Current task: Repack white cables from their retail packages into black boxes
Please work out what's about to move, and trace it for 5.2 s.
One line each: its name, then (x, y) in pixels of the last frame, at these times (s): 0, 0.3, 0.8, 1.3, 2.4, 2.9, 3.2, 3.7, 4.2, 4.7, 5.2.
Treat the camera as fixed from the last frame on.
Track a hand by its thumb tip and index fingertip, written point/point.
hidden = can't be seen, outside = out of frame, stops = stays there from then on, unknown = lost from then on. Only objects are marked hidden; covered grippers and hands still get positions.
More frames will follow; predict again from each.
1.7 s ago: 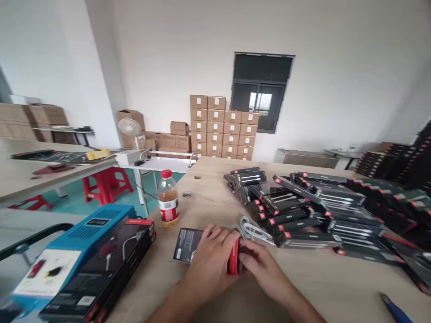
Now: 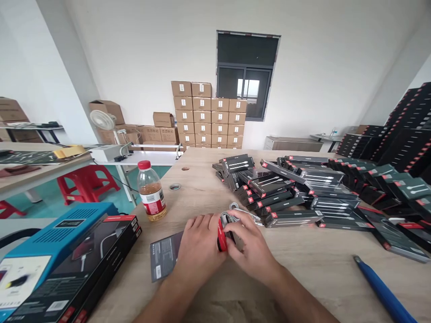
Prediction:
black and red cable box: (191, 250) (186, 251) (182, 253) (172, 254) (166, 280) (166, 280) (168, 275) (183, 250) (205, 244) (217, 243) (222, 244)
coiled white cable: hidden hidden (231, 232) (228, 231) (224, 235) (216, 236) (239, 213) (234, 229) stops
left hand: (218, 238)/(222, 223) (217, 236)/(218, 217) (218, 249)/(218, 213) (212, 247)/(215, 218) (216, 236)/(227, 235) (210, 232)/(218, 233) (209, 276)/(211, 238) (212, 252)/(213, 210) (223, 257)/(235, 219) (234, 256)/(230, 232) (214, 226)/(210, 210)
right hand: (233, 238)/(224, 233) (231, 233)/(218, 229) (253, 209)/(256, 217) (244, 223)/(242, 224) (234, 232)/(227, 228) (231, 233)/(223, 228) (255, 208)/(250, 205) (235, 230)/(225, 217) (234, 232)/(227, 227) (243, 230)/(238, 231) (236, 239)/(243, 218)

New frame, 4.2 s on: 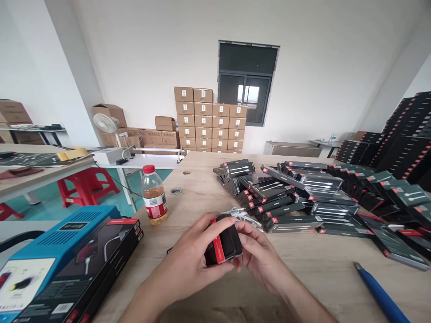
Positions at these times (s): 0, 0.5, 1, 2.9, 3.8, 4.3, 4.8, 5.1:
black and red cable box: (209, 247) (220, 247) (225, 247) (153, 230) (81, 266) (77, 261) stops
left hand: (226, 261)/(238, 222) (237, 259)/(234, 235) (218, 230)/(213, 213) (155, 266)/(140, 211) (142, 291)/(148, 238) outside/(199, 306) outside/(202, 303) outside/(199, 300)
right hand: (237, 235)/(230, 231) (246, 234)/(241, 235) (239, 243)/(245, 222) (230, 251)/(226, 238) (236, 251)/(228, 251) (242, 257)/(237, 260) (266, 243)/(257, 219) (292, 240)/(278, 229)

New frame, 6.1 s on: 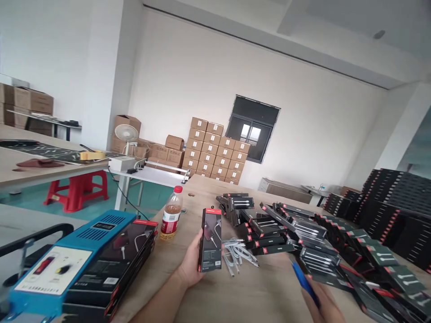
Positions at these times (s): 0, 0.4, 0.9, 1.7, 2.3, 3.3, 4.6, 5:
black and red cable box: (211, 240) (213, 236) (211, 235) (213, 236) (223, 257) (213, 232) (210, 264) (235, 288)
blue utility knife: (304, 282) (226, 250) (227, 260) (227, 258) (237, 248) (228, 254) hidden (303, 279)
left hand: (206, 228)/(220, 237) (206, 228)/(217, 233) (203, 225)/(220, 230) (204, 226)/(221, 233) (219, 236)/(233, 259) (221, 241)/(221, 230) (216, 246)/(222, 264) (230, 279)/(235, 295)
right hand: (290, 277)/(287, 263) (232, 258)/(229, 241) (233, 263)/(229, 251) (233, 264)/(229, 251) (241, 255)/(239, 242) (228, 263)/(226, 258) unknown

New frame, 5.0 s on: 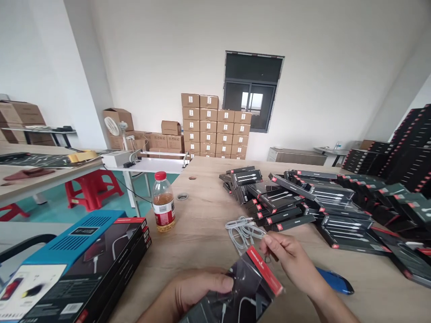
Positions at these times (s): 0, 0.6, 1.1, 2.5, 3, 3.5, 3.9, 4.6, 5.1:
black and red cable box: (239, 292) (238, 288) (244, 279) (193, 238) (202, 245) (212, 254) (204, 256) (212, 260) (204, 257)
clear plastic wrap: (264, 256) (275, 260) (287, 244) hidden hidden hidden hidden hidden hidden
left hand: (231, 284)/(241, 297) (229, 301)/(249, 283) (233, 305)/(259, 283) (188, 212)/(198, 218) unknown
right hand: (265, 233)/(262, 252) (272, 241)/(284, 270) (286, 222)/(291, 235) unknown

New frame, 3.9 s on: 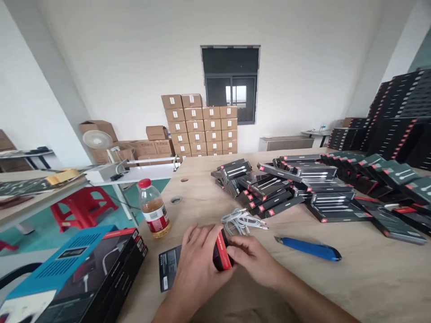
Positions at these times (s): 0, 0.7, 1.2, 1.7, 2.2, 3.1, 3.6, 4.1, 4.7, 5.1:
black and red cable box: (197, 258) (205, 261) (197, 259) (192, 261) (190, 262) (188, 267) (183, 287) (197, 257) (209, 240) (223, 265)
coiled white cable: hidden hidden hidden hidden hidden (236, 239) (244, 215) (238, 218) stops
left hand: (229, 261)/(224, 232) (239, 271)/(243, 241) (226, 256)/(230, 232) (223, 250)/(223, 228) (224, 246)/(222, 226) (223, 256)/(222, 226) (226, 289)/(230, 253) (222, 257)/(218, 221) (221, 243)/(199, 214) (211, 248)/(213, 228)
right hand: (224, 248)/(220, 258) (238, 259)/(232, 257) (238, 241)/(232, 223) (238, 242)/(227, 238) (238, 244)/(224, 239) (245, 234)/(247, 234) (257, 209)/(255, 207) (244, 230)/(235, 229) (240, 245)/(240, 223) (237, 259)/(235, 235)

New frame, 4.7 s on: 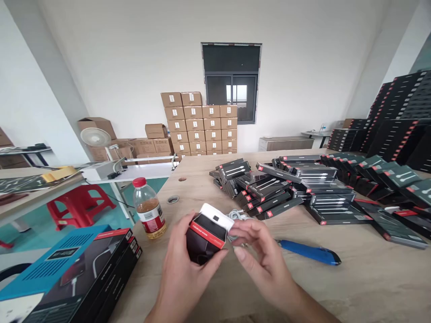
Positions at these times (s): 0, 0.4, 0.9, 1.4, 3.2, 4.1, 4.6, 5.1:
black and red cable box: (205, 240) (219, 268) (225, 273) (225, 275) (90, 284) (58, 285) stops
black and red cable box: hidden hidden hidden hidden hidden hidden (288, 205) (215, 234)
left hand: (218, 244)/(196, 214) (208, 249)/(210, 229) (210, 265)/(213, 245) (205, 261)/(221, 260) (127, 275)/(133, 239) unknown
right hand: (238, 248)/(238, 224) (234, 262)/(232, 237) (243, 261)/(236, 238) (242, 257)/(234, 257) (227, 274)/(213, 272) (244, 237)/(233, 230) (286, 197)/(282, 202) (234, 261)/(223, 242)

